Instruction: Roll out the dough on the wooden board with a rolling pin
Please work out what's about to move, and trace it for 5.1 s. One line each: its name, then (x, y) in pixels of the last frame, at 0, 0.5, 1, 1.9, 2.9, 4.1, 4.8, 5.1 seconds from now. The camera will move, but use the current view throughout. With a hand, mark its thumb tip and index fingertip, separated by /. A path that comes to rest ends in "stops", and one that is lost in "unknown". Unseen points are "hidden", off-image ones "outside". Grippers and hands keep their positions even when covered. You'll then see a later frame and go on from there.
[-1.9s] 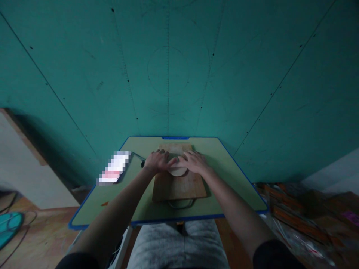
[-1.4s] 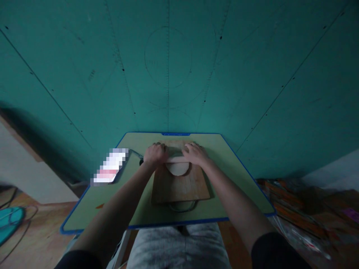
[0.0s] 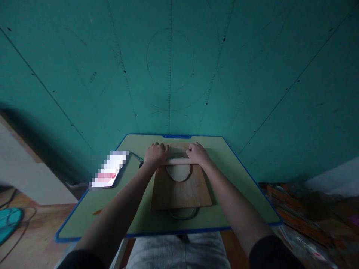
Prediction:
wooden rolling pin: (178, 161) (178, 163) (179, 166) (178, 171) (178, 167) (177, 159) stops
left hand: (168, 147)/(164, 150) (167, 153)/(163, 154) (167, 158)/(163, 160) (168, 169)/(164, 165) (168, 161)/(163, 154) (167, 150)/(163, 149) (167, 149)/(163, 148) (167, 153)/(162, 150)
right hand: (188, 150)/(188, 151) (188, 154)/(188, 153) (190, 158)/(188, 157) (191, 168)/(188, 163) (189, 158)/(189, 160) (187, 146)/(186, 149) (185, 149)/(186, 147) (184, 152)/(186, 147)

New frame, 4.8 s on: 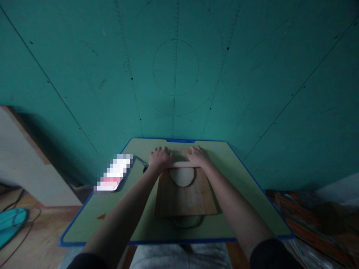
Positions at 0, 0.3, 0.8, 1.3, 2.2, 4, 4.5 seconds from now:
wooden rolling pin: (180, 164) (180, 166) (181, 169) (181, 172) (180, 178) (180, 163) (179, 164)
left hand: (170, 154)/(166, 152) (171, 157)/(166, 155) (170, 163)/(168, 163) (171, 167)/(167, 170) (176, 186)/(168, 170) (170, 155)/(170, 155) (170, 153)/(167, 151)
right hand: (188, 153)/(190, 151) (187, 157)/(190, 152) (190, 162)/(190, 160) (192, 166)/(192, 168) (187, 180)/(193, 167) (187, 151)/(187, 152) (189, 153)/(189, 152)

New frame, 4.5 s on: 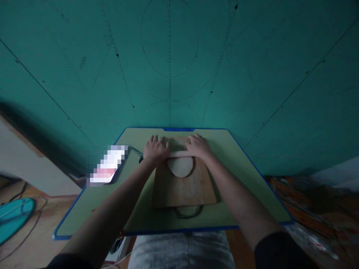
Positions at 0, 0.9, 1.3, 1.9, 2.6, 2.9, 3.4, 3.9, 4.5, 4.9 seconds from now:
wooden rolling pin: (178, 154) (180, 158) (180, 160) (181, 163) (181, 168) (181, 166) (181, 160) (180, 156) (181, 154) (181, 153)
left hand: (168, 143)/(165, 140) (171, 154)/(165, 148) (171, 158)/(164, 149) (173, 162)/(166, 157) (174, 167)/(167, 158) (174, 163)/(168, 154) (172, 157)/(172, 158) (175, 150)/(172, 152) (175, 144)/(172, 144) (174, 141)/(171, 141)
right hand: (188, 142)/(188, 141) (189, 151)/(189, 146) (191, 153)/(189, 149) (191, 160)/(190, 152) (188, 171)/(193, 157) (186, 167)/(194, 154) (183, 153)/(190, 147) (183, 147)/(185, 144) (185, 142)/(186, 143) (185, 140)/(186, 141)

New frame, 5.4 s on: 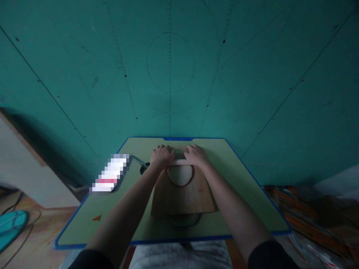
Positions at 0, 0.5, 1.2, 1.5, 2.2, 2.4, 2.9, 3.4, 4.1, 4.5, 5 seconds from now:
wooden rolling pin: (179, 162) (179, 163) (180, 166) (181, 168) (181, 170) (180, 171) stops
left hand: (172, 151)/(168, 151) (173, 155)/(169, 154) (173, 160)/(170, 159) (173, 161)/(170, 162) (174, 165)/(168, 167) (174, 168)/(168, 165) (175, 175)/(167, 164) (176, 181)/(166, 165) (176, 183)/(167, 166) (178, 183)/(168, 165) (181, 182)/(168, 164)
right hand: (186, 152)/(186, 151) (186, 156)/(187, 153) (187, 159)/(187, 156) (187, 160)/(187, 162) (187, 163)/(188, 163) (187, 166)/(188, 163) (184, 173)/(190, 160) (184, 178)/(190, 163) (183, 181)/(190, 165) (182, 180)/(190, 166) (182, 177)/(189, 165)

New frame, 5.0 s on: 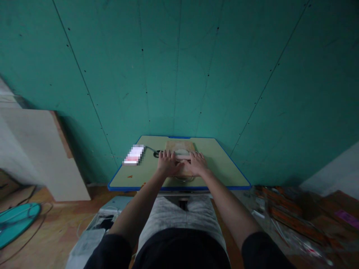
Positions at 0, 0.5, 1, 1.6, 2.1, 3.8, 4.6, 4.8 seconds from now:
left hand: (183, 163)/(173, 152) (184, 161)/(174, 154) (182, 158)/(174, 152) (181, 153)/(174, 150) (180, 150)/(176, 149) (178, 154)/(174, 156) (177, 156)/(175, 159) (177, 164)/(175, 161)
right hand: (183, 160)/(188, 153) (183, 156)/(188, 152) (182, 154)/(188, 154) (183, 151)/(186, 153) (183, 148)/(186, 151) (186, 154)/(187, 155) (187, 155)/(187, 158) (187, 162)/(187, 159)

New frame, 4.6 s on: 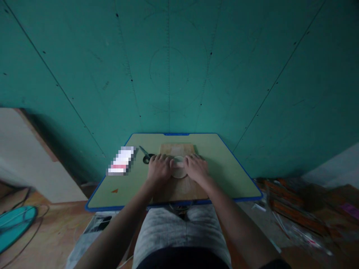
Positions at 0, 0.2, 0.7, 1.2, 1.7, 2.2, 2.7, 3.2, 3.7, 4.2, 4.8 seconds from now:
wooden rolling pin: (178, 165) (178, 168) (178, 168) (178, 159) (177, 161) (176, 171) (157, 153) stops
flat round of dough: (179, 167) (179, 167) (179, 167) (179, 167) (179, 167) (179, 167) (177, 164) (176, 163) (175, 157) (177, 165) (177, 169)
left hand: (173, 160)/(170, 162) (172, 171)/(171, 165) (175, 172)/(172, 160) (172, 153)/(169, 152) (170, 156)/(167, 159) (167, 175)/(167, 170) (159, 172)/(155, 172) (159, 172)/(156, 172) (158, 171)/(156, 172) stops
right hand: (185, 158)/(185, 161) (184, 167)/(185, 162) (183, 165)/(185, 160) (182, 149)/(182, 151) (184, 154)/(184, 155) (187, 176)/(186, 162) (180, 185)/(179, 169) (179, 166)/(179, 168) (179, 165)/(177, 167) (182, 155)/(182, 160) (178, 166)/(178, 161)

